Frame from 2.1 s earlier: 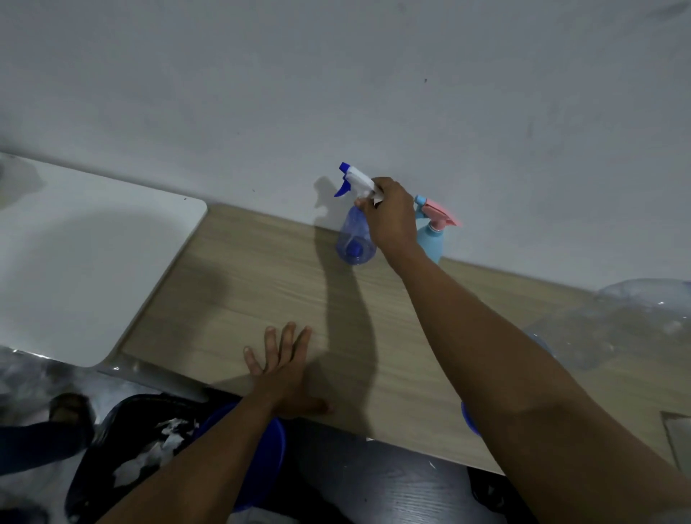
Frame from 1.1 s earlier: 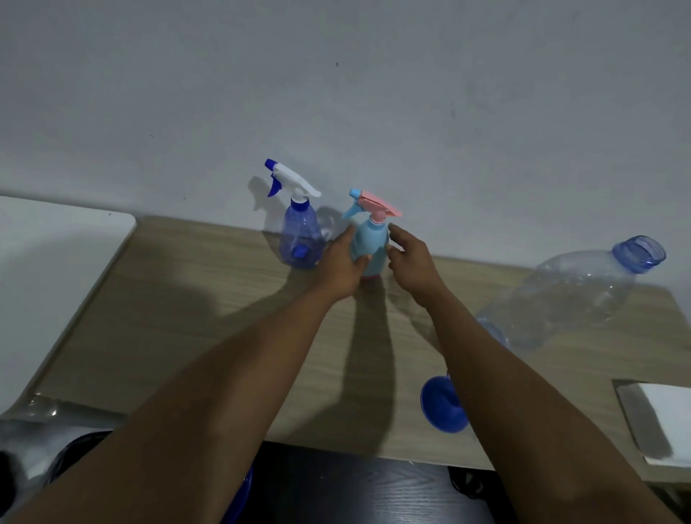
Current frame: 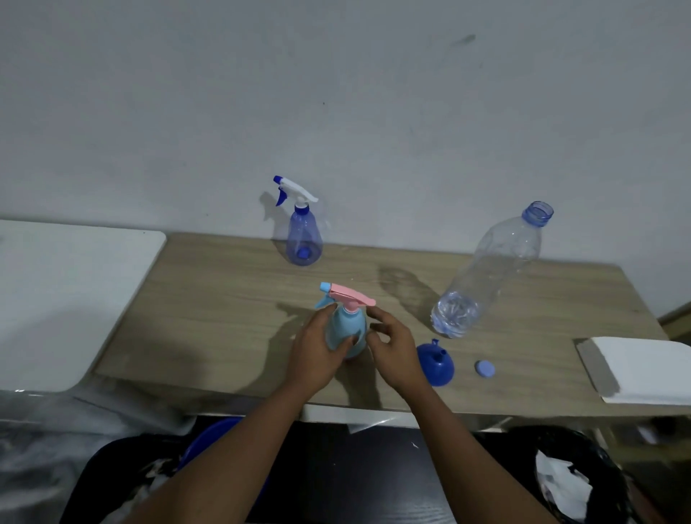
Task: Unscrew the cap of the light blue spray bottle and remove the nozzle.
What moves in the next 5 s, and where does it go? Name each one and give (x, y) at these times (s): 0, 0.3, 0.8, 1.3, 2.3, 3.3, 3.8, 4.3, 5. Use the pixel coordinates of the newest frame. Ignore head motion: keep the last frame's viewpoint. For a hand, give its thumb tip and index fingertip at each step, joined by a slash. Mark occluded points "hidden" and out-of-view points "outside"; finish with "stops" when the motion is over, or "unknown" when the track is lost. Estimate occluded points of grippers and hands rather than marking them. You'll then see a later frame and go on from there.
pink and blue spray nozzle: (347, 296) (346, 296) (346, 298) (346, 298) (346, 296) (344, 291) (409, 202) (386, 298) (387, 306)
right hand: (366, 331)/(364, 308) (337, 315)/(352, 300) (346, 321)/(352, 291) (344, 315)/(372, 266) (341, 320)/(382, 269) (345, 309)/(375, 268) (408, 229)/(428, 206) (392, 307)/(404, 300) (426, 344)/(454, 327)

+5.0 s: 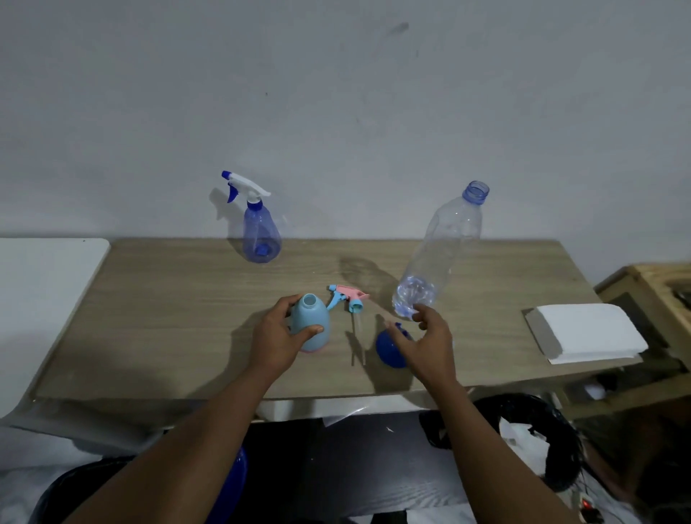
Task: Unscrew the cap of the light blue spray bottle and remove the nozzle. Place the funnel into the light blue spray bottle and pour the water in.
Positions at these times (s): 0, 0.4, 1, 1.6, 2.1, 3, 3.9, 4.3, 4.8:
blue plastic funnel: (392, 346) (398, 346) (374, 312) (328, 290) (306, 286) stops
large clear plastic water bottle: (441, 251) (441, 251) (441, 251) (441, 251) (441, 251) (443, 253) (399, 307) (429, 298) (436, 288)
left hand: (321, 330)/(306, 297) (321, 330)/(305, 300) (321, 329)/(305, 298) (323, 331)/(305, 299) (321, 330)/(307, 303) (324, 329)/(304, 299) (328, 312)/(292, 275) stops
right hand: (387, 326)/(413, 308) (384, 366)/(403, 337) (366, 322)/(377, 307) (313, 311)/(324, 264) (284, 316)/(304, 240) (434, 241)/(474, 219) (368, 312)/(372, 251) (374, 310)/(366, 250) (378, 305)/(366, 250)

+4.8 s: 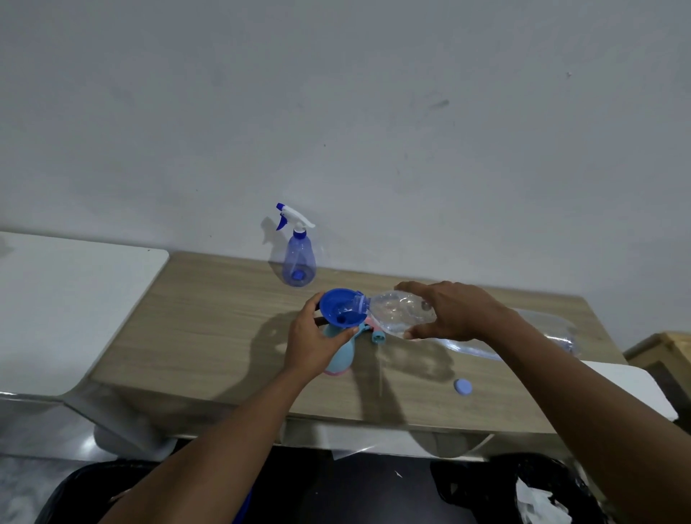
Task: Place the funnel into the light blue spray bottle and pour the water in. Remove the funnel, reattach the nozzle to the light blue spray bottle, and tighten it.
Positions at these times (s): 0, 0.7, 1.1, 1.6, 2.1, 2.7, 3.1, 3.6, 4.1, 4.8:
pink and blue spray nozzle: (373, 324) (373, 324) (373, 324) (373, 324) (373, 324) (373, 324) (373, 324) (373, 324) (367, 320) (364, 254)
blue plastic funnel: (343, 308) (346, 311) (348, 310) (348, 308) (349, 307) (388, 292) (369, 341) (358, 356) (349, 344) (349, 344)
large clear plastic water bottle: (459, 322) (449, 320) (448, 304) stops
left hand: (359, 329)/(333, 295) (357, 334)/(331, 300) (357, 333)/(331, 300) (357, 333)/(330, 299) (346, 343)/(336, 317) (338, 342)/(330, 321) stops
right hand: (405, 332)/(397, 282) (427, 303)/(452, 268) (438, 295)/(476, 271) (461, 285)/(513, 271) (330, 342)/(358, 283) (369, 317)/(400, 289) (358, 376)/(365, 334) (352, 391)/(359, 345) (374, 340)/(374, 327) (367, 269)/(387, 254)

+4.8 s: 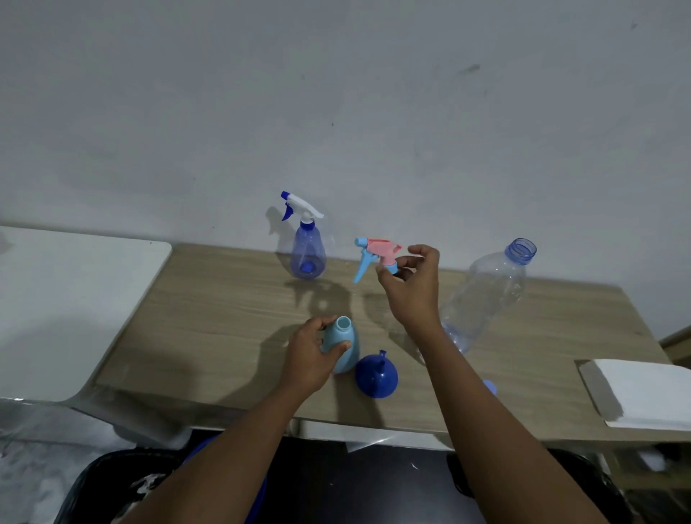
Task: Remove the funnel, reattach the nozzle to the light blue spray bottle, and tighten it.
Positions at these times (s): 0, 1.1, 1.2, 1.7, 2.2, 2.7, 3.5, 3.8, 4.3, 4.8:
pink and blue spray nozzle: (379, 251) (344, 305) (346, 309) (338, 307) (348, 307) stops
right hand: (382, 267)/(405, 250) (340, 321)/(364, 299) (339, 328)/(365, 305) (329, 326)/(358, 298) (336, 334)/(353, 315) (336, 331)/(349, 322) (334, 329)/(350, 319) (335, 329)/(354, 320) (338, 325)/(344, 323) (333, 323)/(345, 317)

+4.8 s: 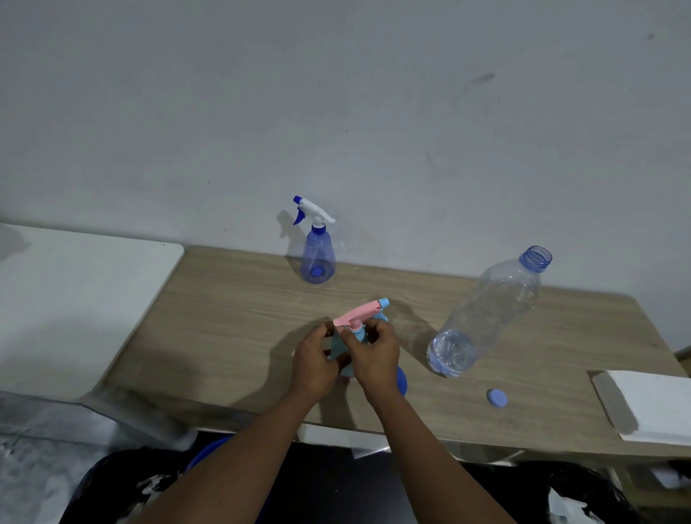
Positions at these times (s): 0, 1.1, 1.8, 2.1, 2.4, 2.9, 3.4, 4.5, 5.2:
light blue spray bottle body: (344, 351) (346, 354) (361, 383) (393, 400) (400, 402) (351, 339) (350, 344) (356, 260) (359, 262)
pink and blue spray nozzle: (360, 314) (360, 316) (350, 304) (351, 325) (358, 326) (356, 295) (353, 308) (359, 223) (361, 225)
left hand: (352, 354)/(344, 325) (346, 362)/(340, 331) (315, 395)/(284, 348) (314, 397)/(282, 348) (315, 397)/(283, 348) (316, 397)/(284, 349) (316, 396)/(284, 349) (315, 397)/(284, 348) (318, 395)/(291, 353)
right hand: (344, 327)/(356, 321) (343, 333)/(373, 309) (340, 297)/(339, 319) (341, 313)/(336, 334) (348, 318)/(350, 334) (358, 304)/(357, 302) (336, 349)/(360, 311) (348, 261)/(370, 239) (426, 371)/(431, 357)

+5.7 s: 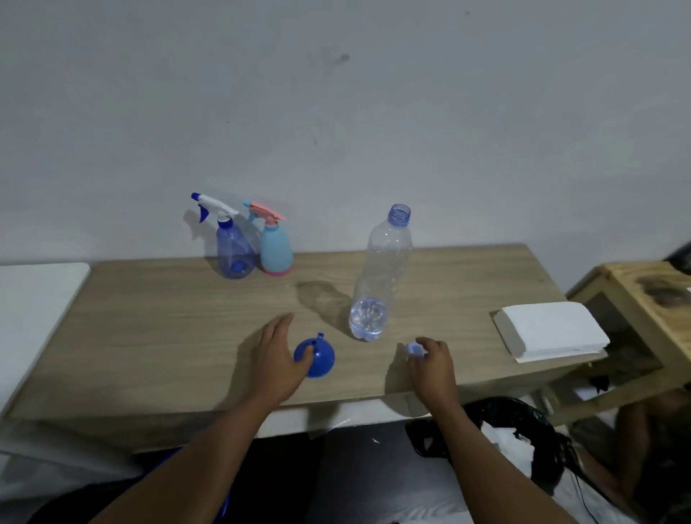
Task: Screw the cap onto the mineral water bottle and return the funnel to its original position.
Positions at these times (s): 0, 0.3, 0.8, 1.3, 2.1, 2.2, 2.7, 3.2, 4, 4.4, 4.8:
blue plastic funnel: (315, 357) (315, 357) (315, 357) (315, 357) (315, 357) (315, 357) (315, 357) (315, 357) (313, 357) (314, 273) (316, 264)
large clear plastic water bottle: (381, 272) (385, 270) (390, 274) (388, 275) (390, 273) (390, 274) (390, 273) (388, 272) (373, 268) (359, 208) (351, 207)
small blue bottle cap: (416, 350) (411, 350) (434, 208) (399, 215) (400, 212) (398, 214) (399, 214) (399, 213) (381, 220) (372, 156) (360, 161)
left hand: (310, 347)/(290, 314) (408, 279)/(357, 235) (416, 262)/(374, 223) (417, 260)/(371, 224) (418, 261)/(374, 223) (417, 261)/(372, 224) (417, 262)/(372, 225) (405, 290)/(350, 231) (322, 345)/(311, 341) (311, 262)/(307, 253) (310, 251)/(306, 236)
right hand: (413, 354)/(415, 342) (421, 356)/(410, 348) (436, 212)/(434, 200) (405, 213)/(387, 198) (396, 217)/(387, 194) (400, 218)/(384, 196) (396, 219)/(388, 194) (404, 229)/(409, 200) (357, 316)/(378, 287) (339, 256)/(361, 232) (333, 249)/(356, 225)

